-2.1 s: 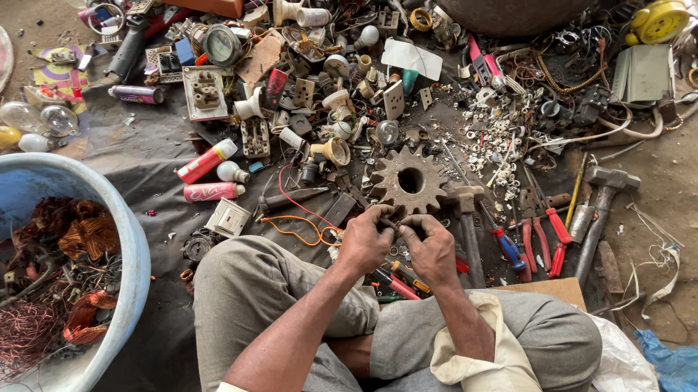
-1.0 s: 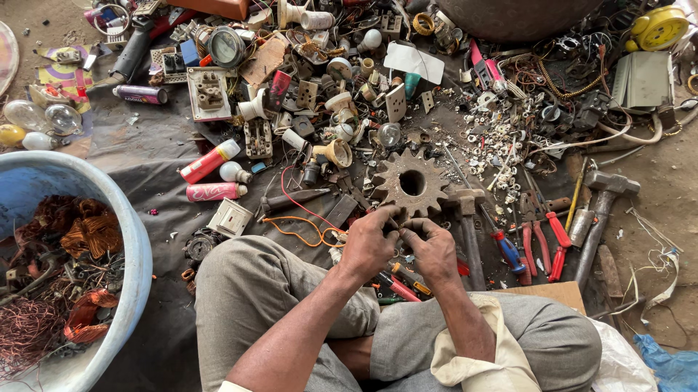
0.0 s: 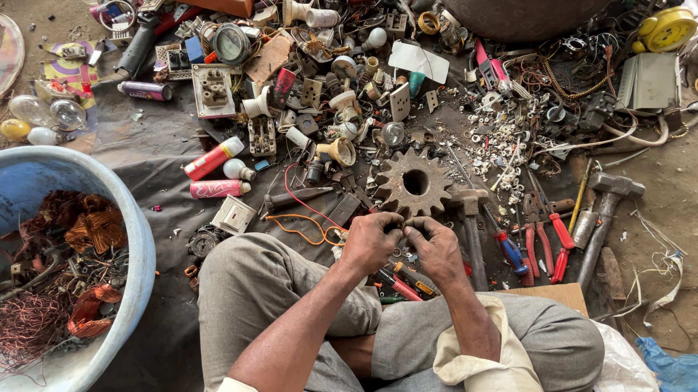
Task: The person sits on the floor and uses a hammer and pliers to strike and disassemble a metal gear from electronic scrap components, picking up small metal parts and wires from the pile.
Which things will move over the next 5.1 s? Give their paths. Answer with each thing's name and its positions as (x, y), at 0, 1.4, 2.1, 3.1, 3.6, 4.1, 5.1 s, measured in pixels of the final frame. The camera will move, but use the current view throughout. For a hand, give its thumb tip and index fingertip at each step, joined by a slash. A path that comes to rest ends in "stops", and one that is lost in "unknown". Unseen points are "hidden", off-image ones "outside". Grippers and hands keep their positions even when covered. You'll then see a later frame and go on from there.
small brass metal part: (402, 226) (404, 224) (403, 225) (362, 207) (358, 199) (358, 185) (370, 190)
red and black handled pliers: (388, 279) (388, 279) (388, 279) (388, 279) (378, 276) (412, 270) (390, 260)
left hand: (400, 230)/(402, 217) (401, 231)/(403, 225) (399, 231)/(404, 225) (363, 208)/(365, 200) (354, 203)/(359, 193) (354, 190)/(358, 182) (366, 195)/(368, 189)
right hand: (407, 230)/(404, 227) (409, 227)/(403, 228) (409, 227)/(402, 231) (407, 267)/(411, 257) (382, 290)/(392, 275) (409, 286)/(403, 274) (383, 272)/(379, 271)

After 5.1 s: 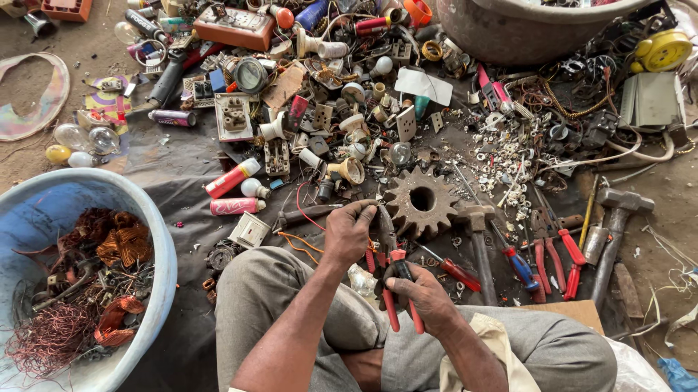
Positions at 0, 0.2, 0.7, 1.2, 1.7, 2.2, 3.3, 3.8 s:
small brass metal part: (377, 203) (378, 202) (376, 212) (379, 214) (377, 216) (375, 216) (372, 217) (364, 219)
red and black handled pliers: (396, 265) (397, 264) (398, 281) (401, 278) (404, 275) (398, 280) (399, 275) (400, 272)
left hand: (374, 207)/(375, 202) (375, 204)/(377, 203) (369, 201)/(376, 213) (372, 216)/(380, 215) (369, 219)/(365, 207) (377, 220)/(371, 218) (366, 219)/(363, 207) (357, 219)/(356, 210)
right hand: (392, 280)/(387, 279) (394, 272)/(386, 277) (413, 296)/(405, 304) (402, 295)/(393, 289) (395, 295)/(397, 293) (400, 289)/(388, 293) (390, 294)/(394, 293) (392, 291)/(398, 284)

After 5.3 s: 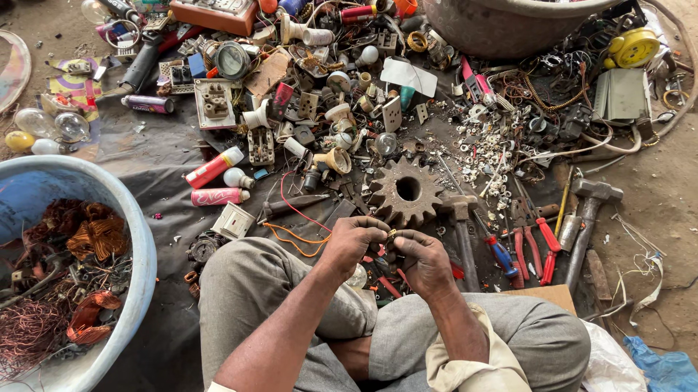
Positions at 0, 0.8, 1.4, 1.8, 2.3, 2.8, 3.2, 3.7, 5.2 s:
small brass metal part: (393, 233) (395, 233) (392, 233) (390, 236) (390, 235) (390, 235) (392, 233) (368, 200) (369, 203)
small hammer with metal handle: (464, 233) (464, 233) (464, 233) (464, 233) (464, 233) (464, 233) (464, 233) (462, 231) (399, 209)
left hand: (384, 233)/(388, 229) (392, 236)/(393, 236) (384, 232)/(387, 237) (383, 234)/(386, 239) (385, 235)/(387, 238) (382, 233)/(386, 228) (386, 230)/(391, 230) (370, 204)/(365, 199) (368, 208)/(361, 205)
right hand: (402, 239)/(394, 236) (396, 238)/(393, 238) (393, 239)/(397, 234) (393, 241)/(397, 236) (394, 241)/(396, 239) (395, 240)/(399, 239) (400, 236)/(398, 236) (452, 239)/(472, 228) (400, 220)/(415, 215)

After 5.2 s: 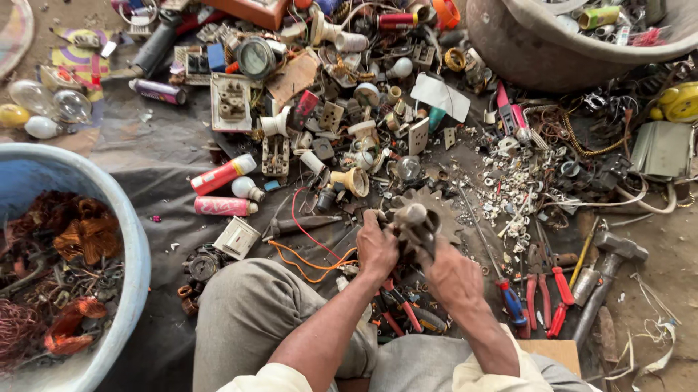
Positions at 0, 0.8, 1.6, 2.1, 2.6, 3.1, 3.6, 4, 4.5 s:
small brass metal part: (388, 223) (394, 221) (431, 245) (427, 243) (424, 237) (429, 236) stops
small hammer with metal handle: (421, 236) (430, 232) (450, 249) stops
left hand: (387, 228)/(379, 224) (389, 223)/(380, 220) (427, 245)/(422, 233) (426, 243)/(422, 234) (424, 234)/(422, 225) (433, 249)/(442, 239) (429, 244)/(432, 237) (429, 245)/(431, 238) (427, 239)/(428, 231)
right hand: (421, 248)/(436, 245) (425, 249)/(440, 237) (440, 248)/(439, 241) (434, 250)/(429, 246) (434, 244)/(428, 240) (440, 241)/(433, 241) (439, 243)/(432, 236) (438, 240)/(431, 237) (433, 244)/(430, 236)

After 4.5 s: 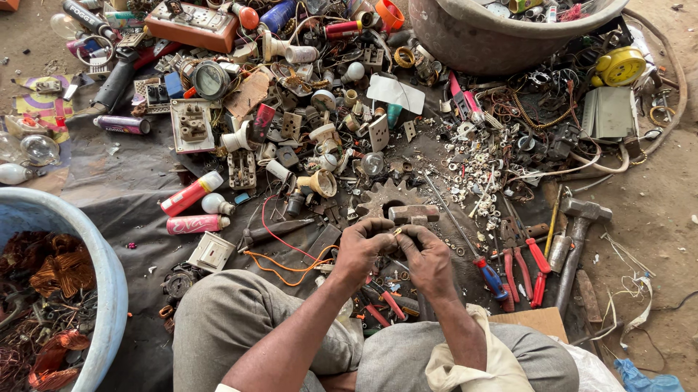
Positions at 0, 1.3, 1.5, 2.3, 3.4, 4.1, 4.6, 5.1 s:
small brass metal part: (397, 232) (396, 240) (396, 240) (401, 246) (401, 241) (401, 244) (397, 239) (387, 234)
left hand: (392, 235)/(394, 226) (394, 241)/(397, 239) (390, 242)/(395, 242) (395, 246)/(399, 248) (397, 242)/(398, 243) (396, 245)/(396, 243) (392, 240)/(395, 237) (381, 236)/(384, 234)
right hand: (400, 238)/(397, 231) (400, 244)/(404, 241) (400, 242)/(403, 241) (404, 251)/(404, 245) (402, 250)/(405, 244) (402, 252)/(397, 249) (400, 246)/(395, 246) (390, 237)/(383, 240)

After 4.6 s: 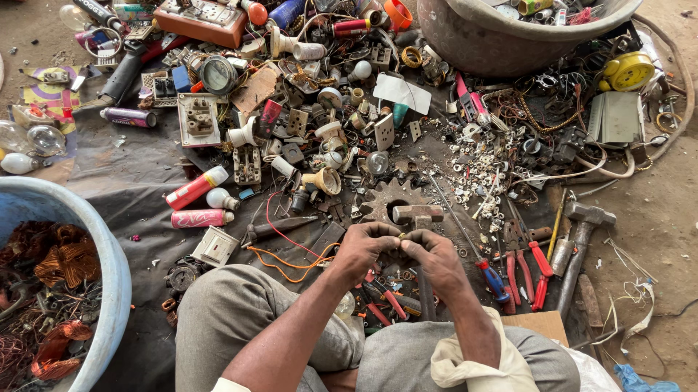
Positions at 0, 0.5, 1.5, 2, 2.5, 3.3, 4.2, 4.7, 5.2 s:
small brass metal part: (401, 237) (392, 232) (364, 214) (371, 218) (374, 220) (372, 222) (372, 221) (409, 229) (410, 230)
small hammer with metal handle: (423, 242) (423, 242) (414, 243) (402, 230) (406, 224) (407, 227) (412, 233) (425, 230) (425, 230)
left hand: (396, 238)/(400, 235) (385, 234)/(388, 233) (363, 219)/(357, 211) (360, 218)/(355, 213) (364, 219)/(358, 213) (367, 224)/(358, 209) (368, 218)/(361, 208) (405, 229)/(412, 224) (408, 226)/(406, 226)
right hand: (404, 244)/(399, 244) (394, 236)/(387, 238) (402, 248)/(405, 246) (401, 251)/(413, 227) (405, 248)/(419, 221) (405, 251)/(411, 240) (404, 251)/(417, 238) (414, 235)/(409, 230) (418, 235)/(410, 231)

